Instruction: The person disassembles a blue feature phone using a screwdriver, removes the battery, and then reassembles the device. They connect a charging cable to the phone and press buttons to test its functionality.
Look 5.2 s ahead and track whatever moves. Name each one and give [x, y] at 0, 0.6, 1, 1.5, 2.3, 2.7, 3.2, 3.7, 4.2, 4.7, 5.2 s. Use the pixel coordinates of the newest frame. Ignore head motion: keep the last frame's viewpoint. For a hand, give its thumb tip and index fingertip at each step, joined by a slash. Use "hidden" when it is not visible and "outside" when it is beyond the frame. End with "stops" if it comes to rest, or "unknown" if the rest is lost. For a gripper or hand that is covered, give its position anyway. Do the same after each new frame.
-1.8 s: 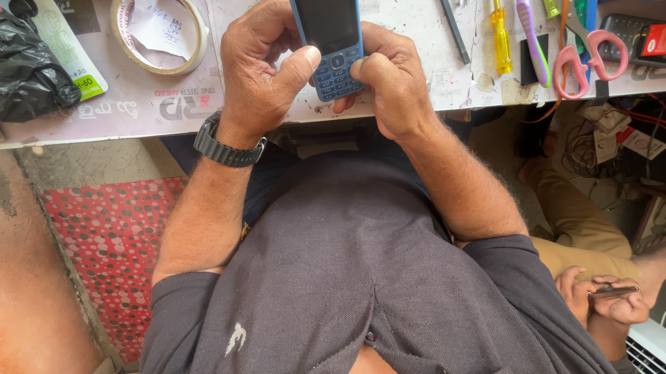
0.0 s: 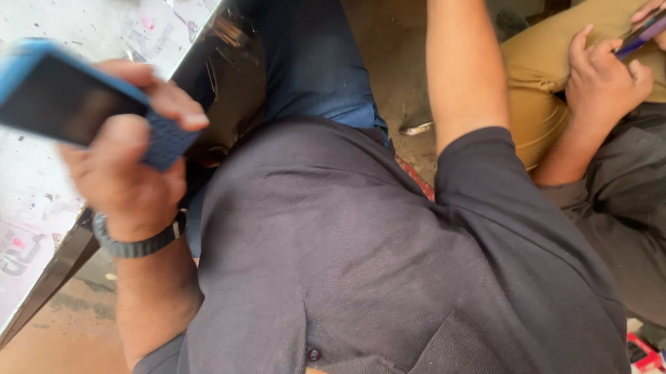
blue feature phone: [96, 106] [348, 45] [338, 4] [247, 63] [162, 45] [154, 42] [137, 41] [133, 45] [131, 45] [73, 29] [103, 25]
black charging cable: hidden hidden [399, 29] [359, 46] [233, 100] [217, 101] [206, 78] [200, 77] [198, 83] [168, 78] [188, 86]
left hand: [129, 126]/[143, 90] [351, 73]/[362, 42] outside [241, 58]/[273, 60] [139, 48]/outside [130, 51]/[92, 8] [122, 54]/[32, 27] [142, 53]/outside [126, 55]/[46, 40] [85, 45]/[30, 13] [93, 50]/outside

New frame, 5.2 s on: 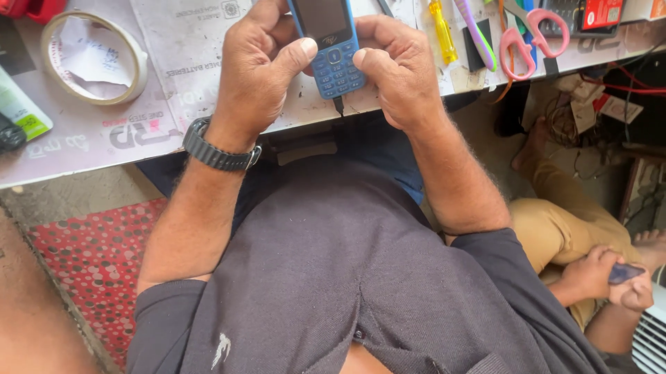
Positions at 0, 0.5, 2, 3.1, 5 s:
blue feature phone: [328, 36] [333, 40] [335, 44] [334, 36] [331, 74]
left hand: [312, 44]/outside [314, 46]/[319, 12] [310, 48]/[319, 26] [314, 48]/[321, 1] unknown
right hand: [361, 57]/[339, 29] [366, 57]/[344, 28] [369, 66]/[344, 28] [370, 66]/[349, 28] [362, 66]/[362, 71]

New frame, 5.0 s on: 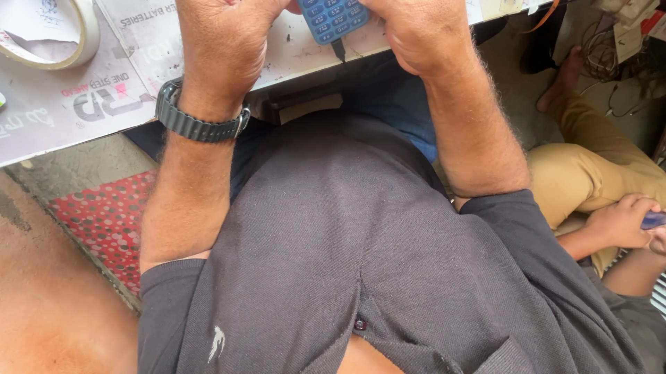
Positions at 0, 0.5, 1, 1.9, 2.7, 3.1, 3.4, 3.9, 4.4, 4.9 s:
blue feature phone: [329, 10] outside outside outside outside [337, 5] [340, 5] outside [320, 5] outside
black charging cable: [339, 51] [339, 52] [340, 52] [339, 51] [344, 86] [371, 95] [374, 94] [366, 91] [357, 88] [346, 68]
right hand: outside/[365, 3] outside outside outside [387, 124]/outside [319, 100]/outside [323, 115]/outside [327, 84]/[345, 0] [438, 39]/outside [356, 9]/outside

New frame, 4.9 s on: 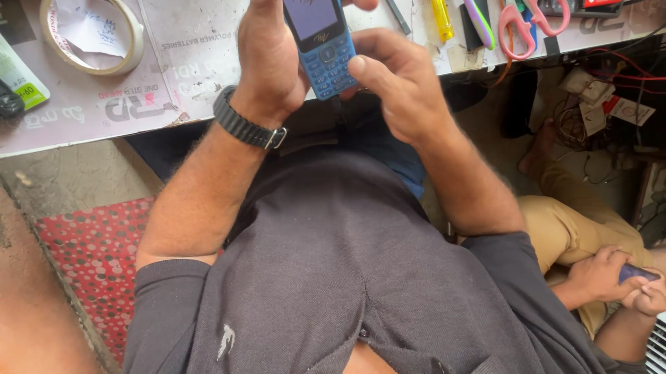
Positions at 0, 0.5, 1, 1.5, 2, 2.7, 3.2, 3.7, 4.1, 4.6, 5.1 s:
blue feature phone: [321, 37] [307, 23] [323, 19] [334, 8] [348, 5] [339, 21] [342, 23] [348, 29] [322, 19] [310, 25] [320, 47]
black charging cable: [341, 104] [335, 78] [362, 86] [373, 91] [383, 85] [369, 90] [371, 90] [374, 94] [487, 93] [512, 91] [414, 110]
left hand: outside outside outside outside outside outside outside/[363, 1] [272, 1]/[365, 12] outside outside outside/[322, 7]
right hand: [353, 59]/[344, 44] [324, 85]/[347, 74] [346, 79]/[359, 74] [360, 82]/[372, 79] [368, 74]/[380, 71] [356, 81]/[369, 83] [357, 80]/[368, 83] [362, 82]/[373, 87] [482, 89]/[494, 91] [499, 88]/[512, 93] [409, 118]/[423, 105]

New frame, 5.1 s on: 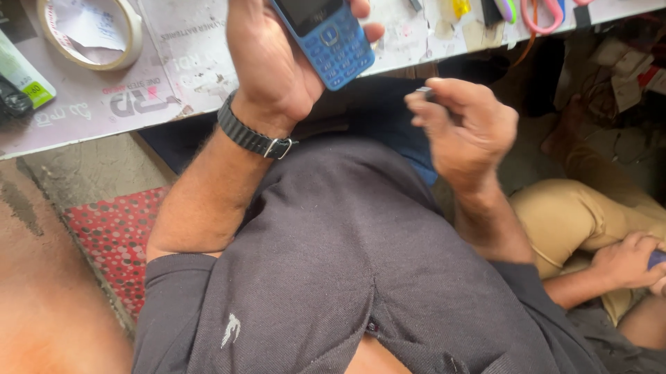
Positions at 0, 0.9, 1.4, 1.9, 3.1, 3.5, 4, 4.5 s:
blue feature phone: [325, 29] [326, 35] [327, 37] hidden [323, 31] [334, 30] outside [338, 8]
black charging cable: [427, 93] [357, 94] [358, 89] [354, 82] [346, 74] [348, 75] [349, 77] [354, 80]
right hand: [421, 102]/[436, 87] [347, 105]/[364, 88] [348, 101]/[362, 84] [347, 97]/[361, 78] [332, 84]/[352, 66] [357, 40]/[346, 29] [356, 15]/outside [364, 25]/[353, 4]

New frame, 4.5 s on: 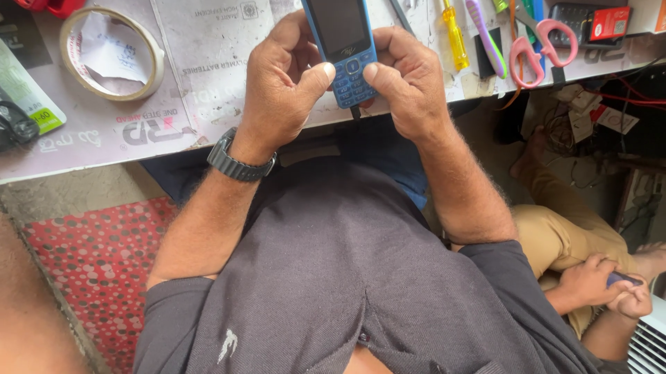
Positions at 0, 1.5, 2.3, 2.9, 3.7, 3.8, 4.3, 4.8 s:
left hand: [326, 69]/[329, 19] [333, 65]/[332, 27] stops
right hand: [368, 65]/[358, 45] [374, 66]/[365, 46] [372, 67]/[362, 44] [386, 66]/[361, 45] [383, 65]/[362, 44] [382, 66]/[361, 45] [377, 68]/[360, 44] [376, 68]/[358, 56]

